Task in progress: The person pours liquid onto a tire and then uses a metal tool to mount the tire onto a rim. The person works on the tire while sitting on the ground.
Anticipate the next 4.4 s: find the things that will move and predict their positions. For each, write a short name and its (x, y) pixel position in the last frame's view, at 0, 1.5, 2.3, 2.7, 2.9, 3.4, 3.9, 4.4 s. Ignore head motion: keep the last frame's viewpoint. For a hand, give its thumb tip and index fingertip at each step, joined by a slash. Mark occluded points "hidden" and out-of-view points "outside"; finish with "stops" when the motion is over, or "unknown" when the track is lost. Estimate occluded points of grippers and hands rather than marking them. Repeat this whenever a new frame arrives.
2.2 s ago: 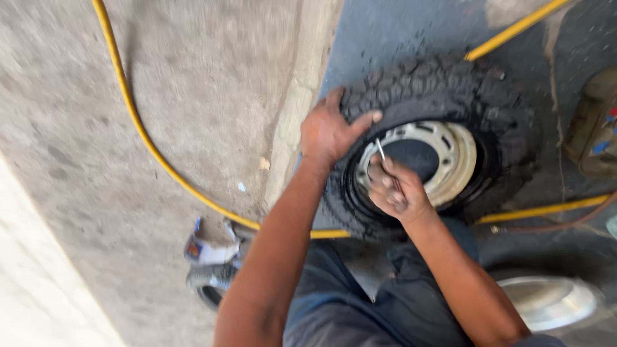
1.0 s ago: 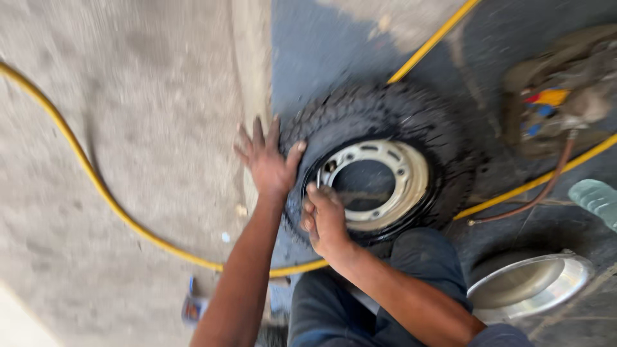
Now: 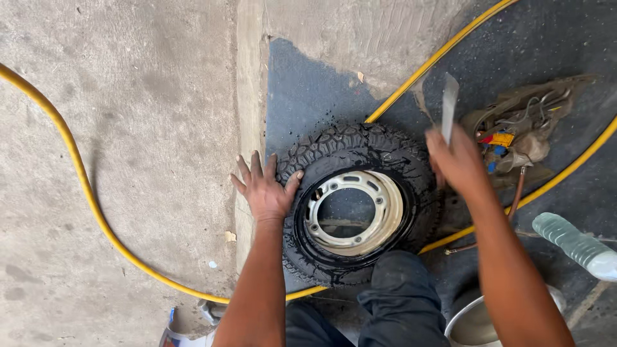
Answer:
metal tire lever: (447, 120) (343, 210) (341, 204) (327, 203) (320, 199) (315, 221) (310, 244) (329, 225)
left hand: (303, 172)/(273, 154) (306, 174)/(277, 158) (303, 173)/(273, 159) (297, 170)/(272, 158) (295, 168)/(272, 157) (290, 161)/(265, 141) (296, 163)/(263, 147) (295, 169)/(268, 158)
right hand: (434, 137)/(435, 147) (354, 217)/(341, 213) (347, 209)/(334, 208) (335, 201)/(321, 204) (328, 199)/(316, 202) (292, 167)/(291, 172) (302, 256)/(301, 261) (337, 231)/(331, 226)

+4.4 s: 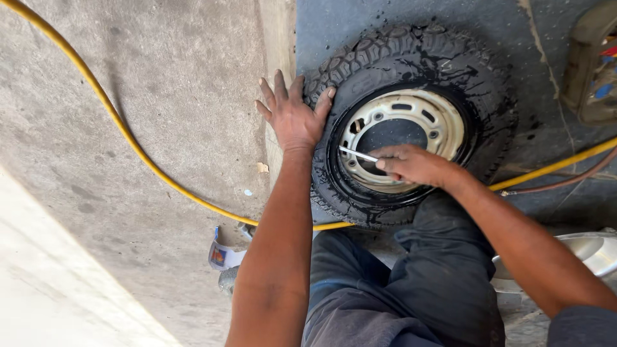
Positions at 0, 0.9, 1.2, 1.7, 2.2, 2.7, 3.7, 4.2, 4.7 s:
metal tire lever: (368, 158) (379, 135) (378, 135) (376, 137) (360, 144) (397, 158) (367, 148) (363, 162) (358, 169)
left hand: (332, 91)/(299, 78) (342, 85)/(308, 65) (344, 83)/(306, 68) (345, 84)/(307, 72) (345, 86)/(306, 74) (347, 84)/(306, 66) (337, 94)/(299, 78) (337, 97)/(298, 76) (359, 117)/(320, 66)
right hand: (377, 165)/(370, 158) (389, 143)/(381, 135) (388, 142)/(380, 133) (383, 143)/(376, 132) (361, 152)/(362, 143) (399, 167)/(397, 158) (370, 156)/(368, 147) (371, 162)/(358, 164) (364, 171)/(354, 183)

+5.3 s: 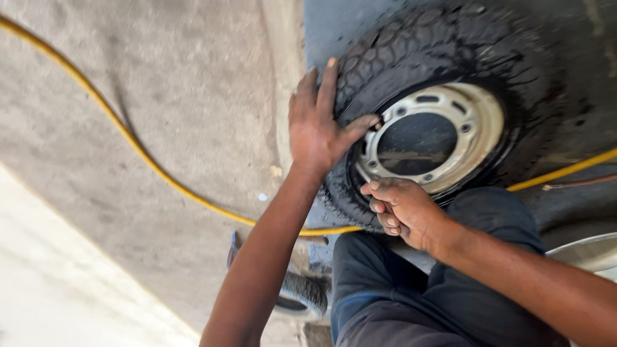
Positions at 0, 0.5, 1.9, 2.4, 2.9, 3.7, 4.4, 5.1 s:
black tire on a white rim: (436, 123) (430, 132) (430, 127) (427, 123) (422, 119) (422, 120) (419, 118) (419, 124)
metal tire lever: (367, 179) (345, 185) (393, 169) (388, 158) (411, 176) (407, 168) (404, 158) outside
left hand: (377, 121)/(329, 62) (360, 116)/(313, 59) (367, 115)/(309, 70) (372, 115)/(312, 70) (375, 112)/(312, 69) (372, 108)/(312, 73) stops
right hand: (371, 189)/(362, 196) (336, 191)/(337, 199) (403, 176)/(398, 164) (401, 162)/(397, 154) (424, 186)/(418, 185) (425, 174)/(417, 160) (415, 163)/(407, 155) outside

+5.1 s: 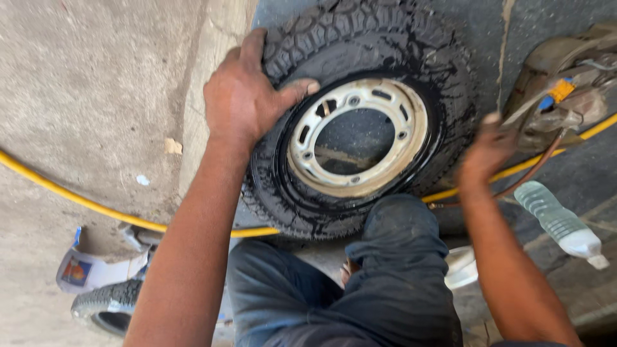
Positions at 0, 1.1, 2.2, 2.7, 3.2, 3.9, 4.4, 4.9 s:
black tire on a white rim: (361, 123) (356, 126) (354, 100) (350, 121) (339, 116) (351, 118) (348, 122) (350, 125)
metal tire lever: (516, 116) (500, 68) (492, 72) (480, 95) (500, 55) (480, 72) (476, 81) (471, 80)
left hand: (318, 91)/(255, 31) (311, 23)/(262, 28) unknown
right hand: (504, 113)/(510, 112) (501, 66)/(469, 83) (493, 75)/(468, 72) (475, 96)/(457, 94) (497, 58)/(486, 78) (483, 87)/(474, 89) (477, 92)/(463, 99) (473, 87)/(460, 100)

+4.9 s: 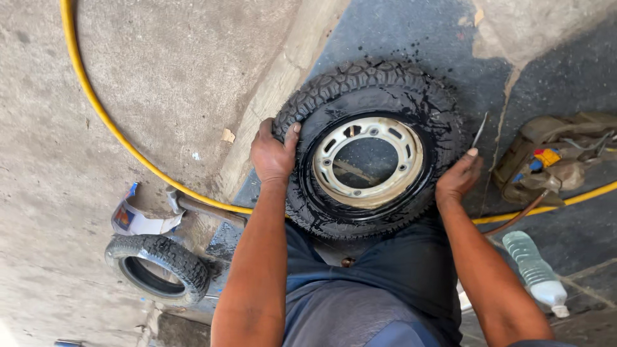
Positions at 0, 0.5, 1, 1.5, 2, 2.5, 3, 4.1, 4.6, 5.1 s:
metal tire lever: (477, 137) (472, 140) (476, 138) (413, 182) (368, 162) (349, 160) (340, 154) (330, 160) (330, 162) (329, 166)
left hand: (298, 125)/(271, 122) (292, 125)/(265, 120) (301, 128)/(271, 120) (312, 128)/(278, 118) (310, 115)/(276, 110) (307, 123)/(274, 117) (303, 129)/(267, 114) (303, 131)/(269, 118) (303, 132)/(269, 121) (308, 133)/(270, 121)
right hand: (476, 143)/(466, 150) (478, 146)/(469, 154) (483, 141)/(483, 141) (427, 200)/(438, 190) (375, 171)/(385, 161) (358, 169)/(361, 159) (350, 158)/(355, 150) (340, 160)/(350, 154) (342, 162)/(351, 155) (343, 171)/(348, 163)

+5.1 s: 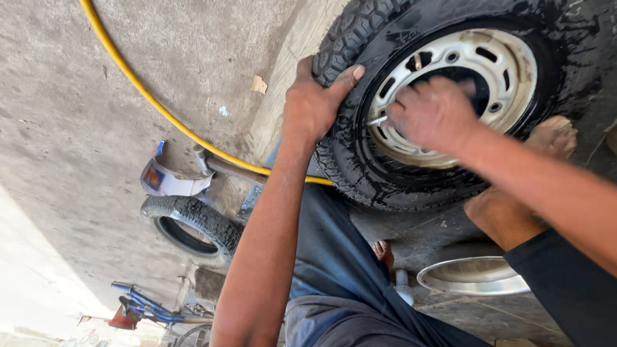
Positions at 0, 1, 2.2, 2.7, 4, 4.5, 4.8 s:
black tire on a white rim: (451, 91) (451, 78) (454, 91) (451, 95) (443, 97) (443, 100) (446, 95)
metal tire lever: (382, 120) (391, 159) (363, 170) (347, 158) (353, 163) (352, 149) (362, 164)
left hand: (363, 71)/(311, 60) (388, 93)/(322, 39) (369, 93)/(316, 43) (349, 79)/(304, 46) (344, 78)/(310, 48) (346, 79)/(313, 48) (349, 76)/(315, 47)
right hand: (399, 125)/(407, 115) (400, 176)/(400, 175) (349, 190)/(351, 185) (331, 181)/(332, 189) (343, 185)/(349, 186) (334, 173)/(341, 184) (353, 191)/(360, 184)

